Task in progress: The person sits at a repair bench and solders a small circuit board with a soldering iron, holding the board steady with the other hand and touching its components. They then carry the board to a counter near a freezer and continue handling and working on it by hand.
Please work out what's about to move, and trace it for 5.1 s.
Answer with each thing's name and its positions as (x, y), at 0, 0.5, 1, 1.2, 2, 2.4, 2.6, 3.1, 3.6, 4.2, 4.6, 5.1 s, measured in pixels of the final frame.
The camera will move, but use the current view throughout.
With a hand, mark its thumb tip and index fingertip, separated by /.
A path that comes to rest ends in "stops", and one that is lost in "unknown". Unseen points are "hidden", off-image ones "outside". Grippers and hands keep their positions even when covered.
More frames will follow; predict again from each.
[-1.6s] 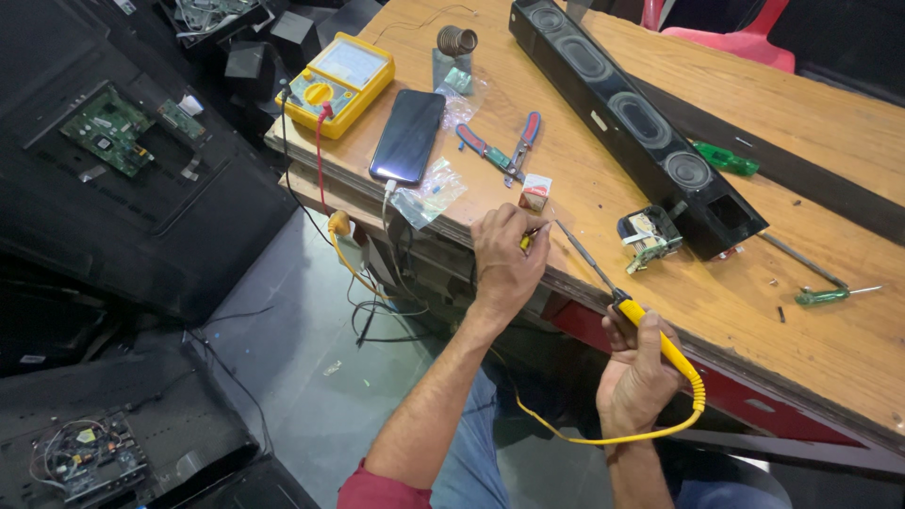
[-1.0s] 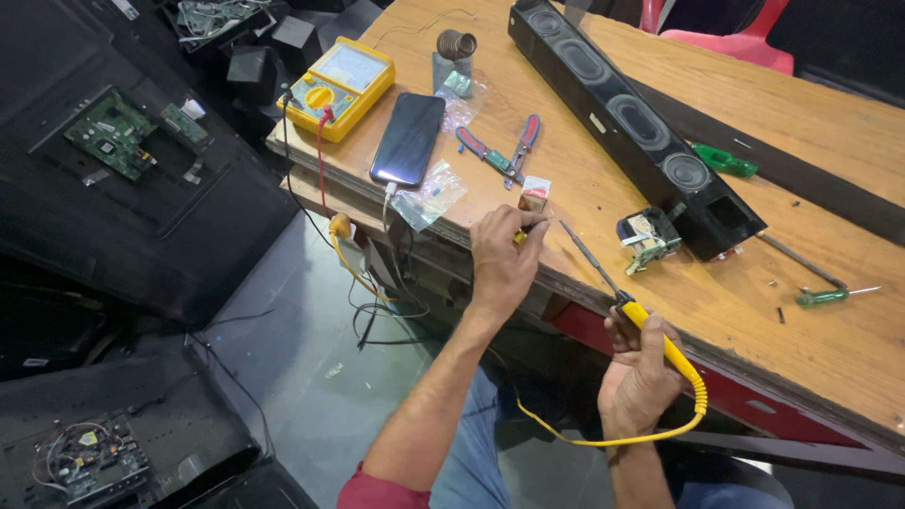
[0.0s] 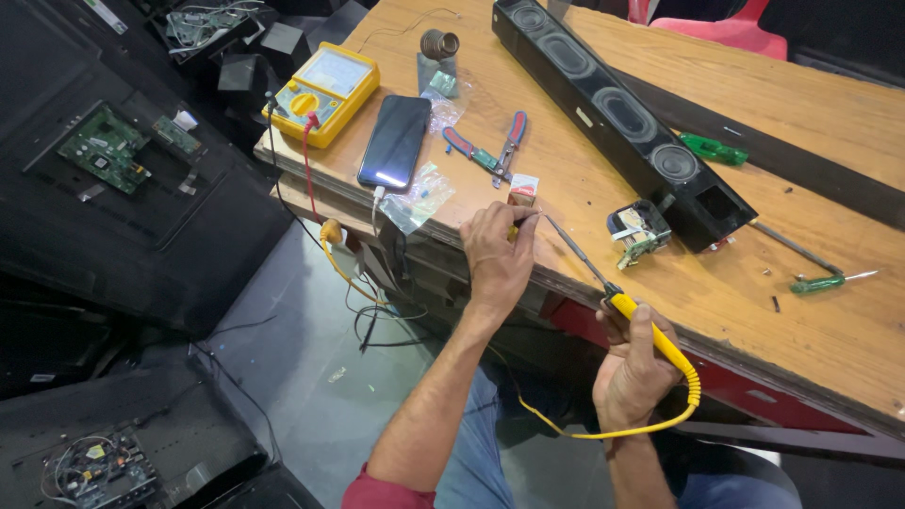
yellow soldering iron: (625, 305) (624, 305) (624, 305) (627, 305) (632, 294) (521, 128) (488, 66) (457, 68) stops
small yellow component with wire lead: (513, 231) (514, 230) (513, 231) (511, 230) (487, 220) (437, 264) (423, 279) (444, 264) hidden hidden hidden hidden
right hand: (645, 314)/(642, 304) (644, 313)/(641, 303) (643, 313)/(640, 303) (648, 315)/(647, 303) (657, 295)/(657, 279) (556, 123)/(565, 109) (518, 59)/(526, 50) (482, 70)/(494, 46) (570, 198)/(572, 200) (597, 181)/(588, 189) (608, 180)/(601, 191) (636, 205)/(628, 215)

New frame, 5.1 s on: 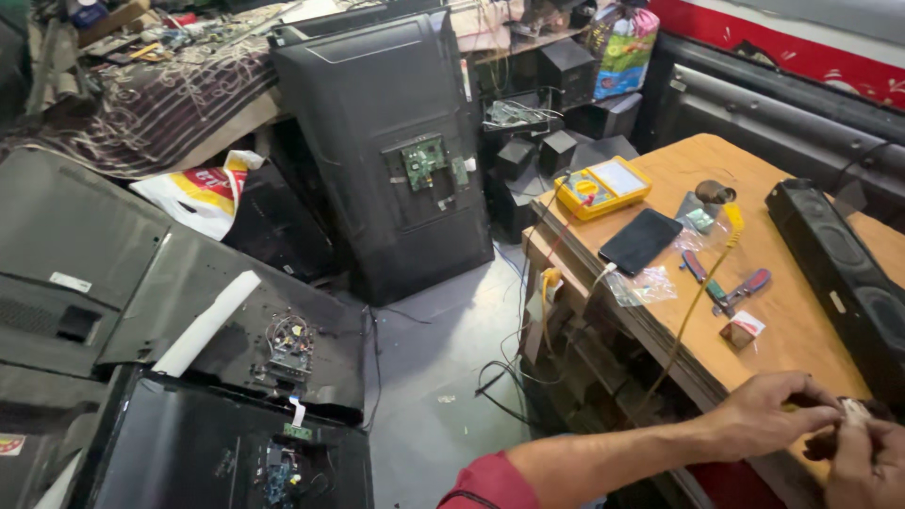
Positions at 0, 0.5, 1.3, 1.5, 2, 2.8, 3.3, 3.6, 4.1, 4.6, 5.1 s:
small yellow component with wire lead: hidden hidden hidden hidden (818, 412) (843, 442) (809, 440) (804, 435) (799, 431) (796, 424) (808, 429)
left hand: (832, 416)/(827, 417) (807, 405)/(802, 409) (801, 389)/(803, 399) (806, 397)/(808, 403) (836, 420)/(838, 425) (850, 443)/(851, 451) (854, 455)/(858, 451) (851, 452)/(856, 450) (840, 450)/(847, 449) (819, 435)/(825, 435) (820, 436)/(826, 437)
right hand: (853, 423)/(837, 430) (839, 433)/(839, 433) (821, 414)/(831, 403) (821, 413)/(833, 410) (892, 447)/(859, 457) (872, 478)/(895, 464) (877, 476)/(875, 464) (874, 467)/(874, 457) (864, 469)/(851, 459) (884, 469)/(849, 468) (846, 465)/(854, 449)

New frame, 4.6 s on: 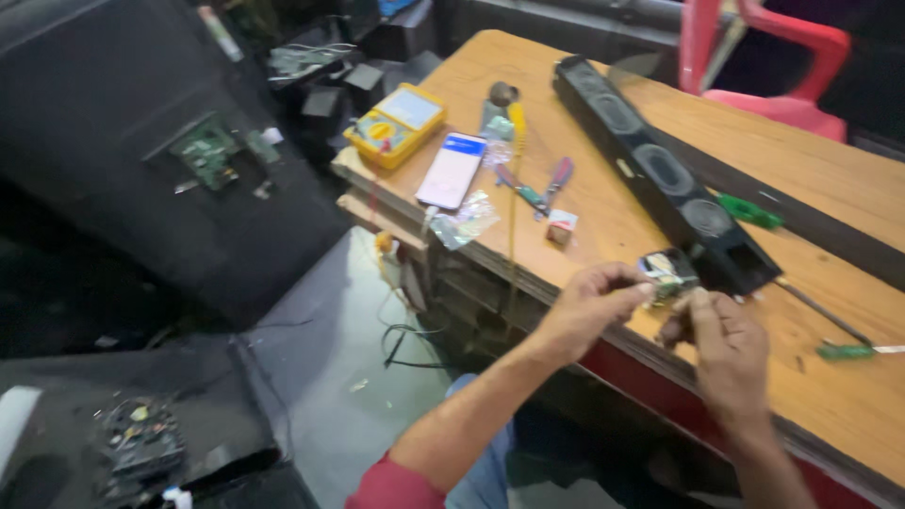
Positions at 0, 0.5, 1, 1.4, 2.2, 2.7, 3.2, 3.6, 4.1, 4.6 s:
small yellow component with wire lead: (629, 290) (637, 294) (638, 297) (633, 293) (616, 263) (617, 267) stops
left hand: (647, 292)/(652, 288) (646, 295)/(651, 293) (656, 297)/(658, 296) (665, 294)/(668, 291) (628, 264)/(631, 264) (633, 268)/(636, 269) (636, 275)/(640, 271) stops
right hand: (695, 298)/(674, 307) (669, 312)/(671, 296) (674, 304)/(676, 301) (680, 300)/(673, 300) (659, 287)/(670, 277) (652, 291)/(657, 266) (651, 283)/(660, 281) (666, 274)/(671, 273) (655, 276)/(665, 275) (659, 279)/(664, 273)

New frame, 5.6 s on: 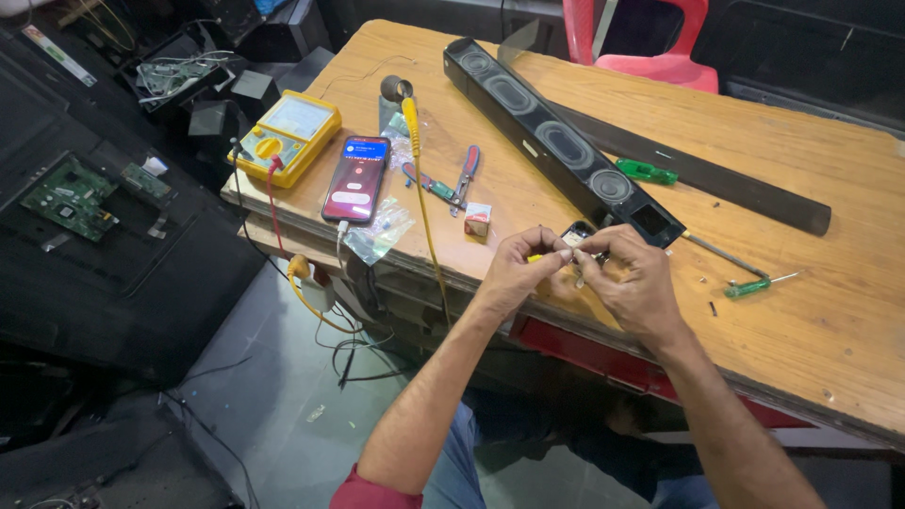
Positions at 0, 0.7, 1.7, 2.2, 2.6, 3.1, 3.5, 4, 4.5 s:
left hand: (566, 255)/(566, 253) (560, 238)/(566, 234) (577, 218)/(574, 223) (568, 220)/(568, 222) (563, 240)/(565, 239) (558, 241)/(562, 233) (564, 226)/(563, 228) (579, 218)/(575, 222) (569, 224)/(565, 229)
right hand: (580, 262)/(576, 251) (508, 248)/(493, 197) (423, 198)/(393, 138) (434, 221)/(431, 196) (588, 248)/(589, 239) (534, 253)/(526, 220) (404, 222)/(361, 156) (411, 217)/(375, 158) (390, 200)/(345, 141)

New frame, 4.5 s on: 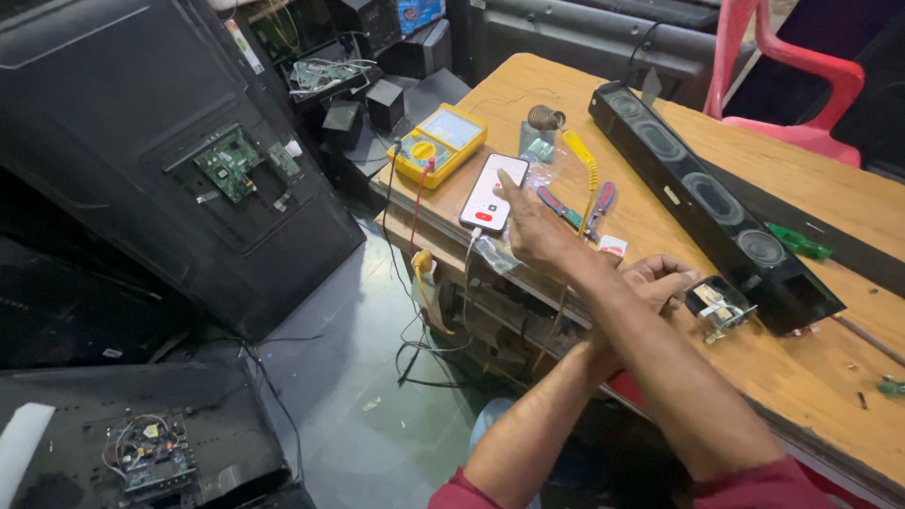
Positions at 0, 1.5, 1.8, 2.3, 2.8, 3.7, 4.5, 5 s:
small yellow component with wire lead: hidden (662, 307) (658, 301) (653, 300) (659, 300) (659, 298) (698, 418) (732, 429)
left hand: (691, 277)/(685, 281) (692, 308)/(694, 306) (691, 307)/(693, 301) (683, 306)/(685, 300) (687, 309)/(688, 299) (685, 304)/(687, 298) (707, 422)/(708, 420) (740, 434)/(742, 435)
right hand: (517, 218)/(493, 157) (718, 320)/(715, 301) (715, 310)/(713, 299) (720, 300)/(708, 296) (710, 310)/(705, 299) (707, 302)/(708, 299) (772, 453)/(761, 450) (765, 452)/(763, 439)

